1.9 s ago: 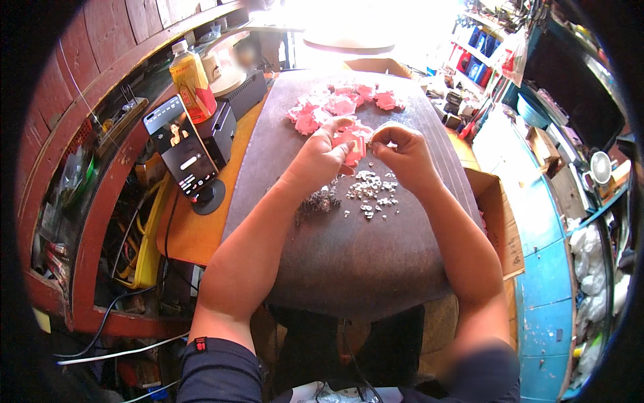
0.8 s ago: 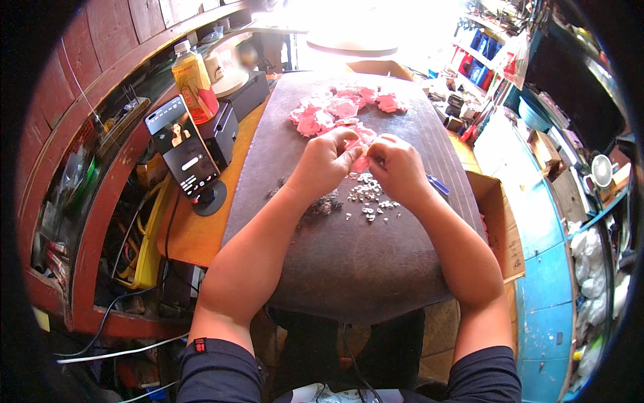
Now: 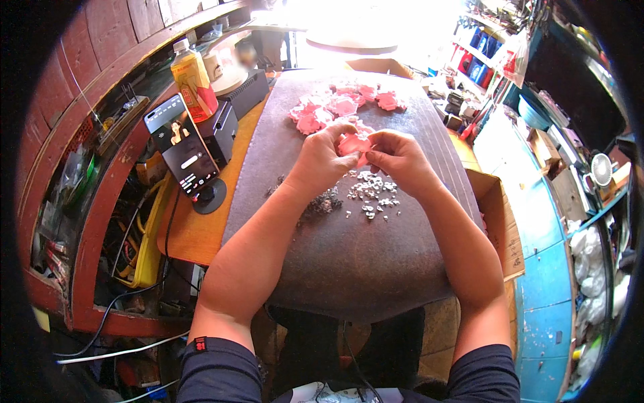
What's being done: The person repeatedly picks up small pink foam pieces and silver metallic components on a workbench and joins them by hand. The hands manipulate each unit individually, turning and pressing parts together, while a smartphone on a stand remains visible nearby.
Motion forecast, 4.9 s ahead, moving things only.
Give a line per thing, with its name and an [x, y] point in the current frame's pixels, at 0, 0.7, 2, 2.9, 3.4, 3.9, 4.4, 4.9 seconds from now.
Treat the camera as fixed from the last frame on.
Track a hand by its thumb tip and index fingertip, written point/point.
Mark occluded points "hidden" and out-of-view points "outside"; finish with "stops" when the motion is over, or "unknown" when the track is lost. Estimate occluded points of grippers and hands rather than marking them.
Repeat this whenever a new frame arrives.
pink foam piece: [354, 147] [358, 151] [355, 173] [358, 152] [360, 154] [358, 147] [361, 142] [361, 140]
left hand: [357, 152]/[354, 131] [360, 155]/[363, 132] [363, 160]/[366, 154] [351, 146]/[360, 131] [361, 148]/[365, 136] [350, 142]/[360, 128] [361, 149]/[366, 128] [360, 147]/[359, 123]
right hand: [364, 152]/[361, 148] [364, 160]/[363, 157] [371, 154]/[369, 151] [368, 161]/[368, 159] [368, 161]/[369, 158] [365, 164]/[363, 159] [364, 148]/[358, 147] [365, 146]/[363, 152]

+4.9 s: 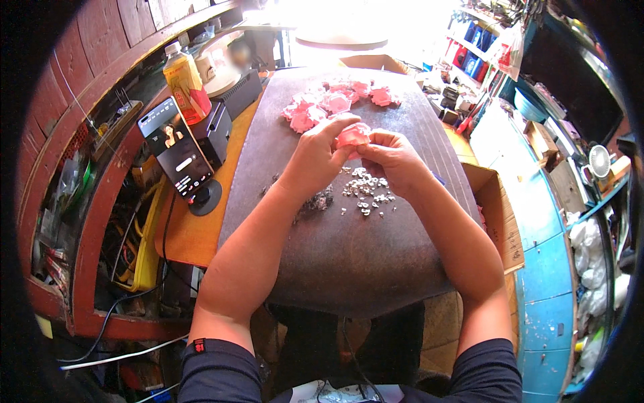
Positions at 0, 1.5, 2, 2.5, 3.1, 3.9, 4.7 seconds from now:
pink foam piece: hidden [343, 129] [344, 143] [347, 147] [352, 175] [351, 173] [350, 148]
left hand: [352, 144]/[351, 119] [337, 123]/[335, 119] [339, 140]/[343, 122] [343, 143]/[344, 128] [357, 159]/[356, 153] [354, 158]/[356, 150] [345, 140]/[349, 131]
right hand: [358, 142]/[356, 148] [373, 161]/[367, 154] [371, 144]/[373, 146] [369, 142]/[377, 149] [358, 143]/[358, 157] [360, 148]/[360, 157] [361, 153]/[363, 156]

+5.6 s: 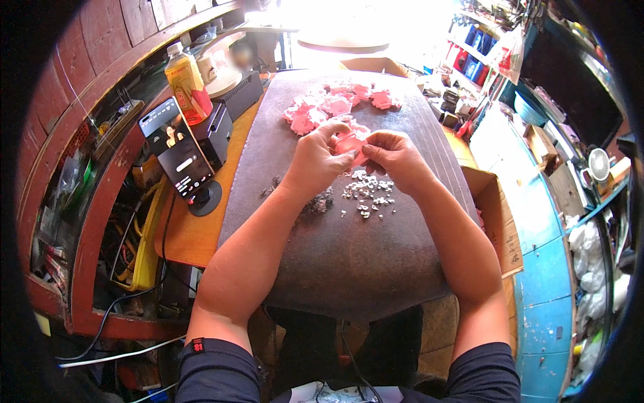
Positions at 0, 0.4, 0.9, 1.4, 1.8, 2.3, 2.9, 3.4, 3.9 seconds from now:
pink foam piece: [349, 147] [350, 148] [351, 147] [350, 148] [351, 144] [350, 143] [333, 123] [326, 129] [349, 168]
left hand: [350, 153]/[348, 129] [351, 154]/[349, 132] [351, 153]/[350, 131] [351, 155]/[350, 133] [352, 151]/[350, 130] [351, 150]/[350, 129] [338, 128]/[334, 111] [325, 122]/[329, 118] [358, 150]/[360, 152]
right hand: [361, 145]/[359, 151] [358, 147]/[357, 153] [358, 148]/[357, 153] [358, 150]/[356, 155] [359, 146]/[356, 151] [359, 145]/[356, 150] [355, 150]/[355, 156] [342, 176]/[342, 174] [362, 145]/[361, 145]

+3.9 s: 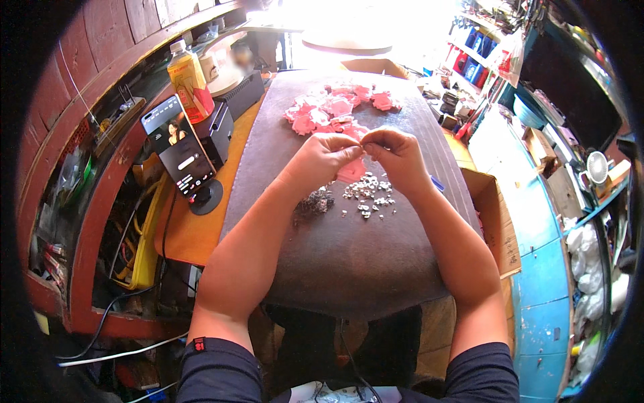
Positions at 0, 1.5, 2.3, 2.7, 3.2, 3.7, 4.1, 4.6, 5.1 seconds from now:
pink foam piece: [351, 168] [356, 154] [354, 142] [354, 141] hidden hidden hidden hidden hidden
pink foam piece: hidden hidden hidden hidden [354, 138] [354, 144] [359, 148] [339, 131] [349, 164]
left hand: [361, 151]/[362, 153] [350, 144]/[360, 134] [354, 149]/[356, 129] [355, 149]/[355, 127] [333, 127]/[328, 117] [341, 140]/[340, 132] [355, 150]/[351, 144] [332, 135]/[332, 123] [352, 145]/[355, 151]
right hand: [365, 146]/[363, 146] [362, 157]/[363, 156] [360, 149]/[358, 152] [360, 149]/[358, 151] [387, 130]/[379, 115] [359, 152]/[356, 137] [364, 141]/[360, 146] [364, 159]/[364, 158] [367, 145]/[368, 145]

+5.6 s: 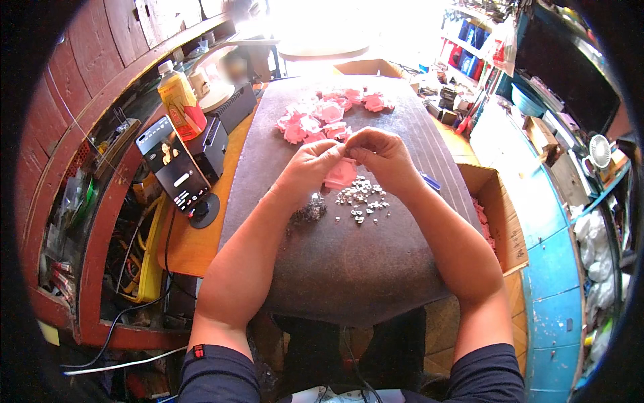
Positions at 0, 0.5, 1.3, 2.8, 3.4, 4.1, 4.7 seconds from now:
pink foam piece: [340, 173] [342, 159] [346, 155] [340, 154] [340, 151] [338, 150] [316, 131]
left hand: [342, 147]/[350, 158] [339, 149]/[344, 146] [342, 155]/[342, 138] [342, 158]/[337, 137] [343, 158]/[337, 136] [339, 154]/[337, 134] [319, 133]/[313, 118]
right hand: [348, 152]/[347, 149] [358, 144]/[357, 148] [356, 158]/[361, 158] [349, 150]/[349, 153] [348, 154]/[349, 156] [351, 151]/[348, 155] [331, 180]/[338, 176]

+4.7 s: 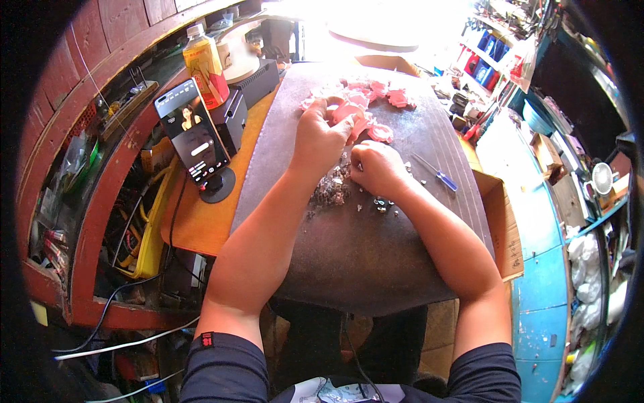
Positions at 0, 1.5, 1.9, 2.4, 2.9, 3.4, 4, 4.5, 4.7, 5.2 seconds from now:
pink foam piece: [348, 117] hidden [370, 150] [372, 145] [374, 150] [371, 142] [374, 133] [380, 133] [379, 132] [390, 132]
left hand: [350, 119]/[344, 103] [370, 153]/[364, 148] [365, 140]/[371, 131] [373, 139]/[375, 132] [376, 143]/[377, 138] [367, 133]/[371, 133] [375, 139]/[374, 120] [380, 138]/[379, 117] [378, 136]/[378, 119] [379, 133]/[371, 110]
right hand: [352, 168]/[359, 165] [373, 146]/[375, 151] [386, 142]/[384, 143] [382, 151]/[383, 153] [381, 153]/[381, 152] [378, 157]/[372, 151] [380, 143]/[373, 144] [389, 139]/[384, 143] [387, 140]/[388, 145] [395, 139]/[393, 141]

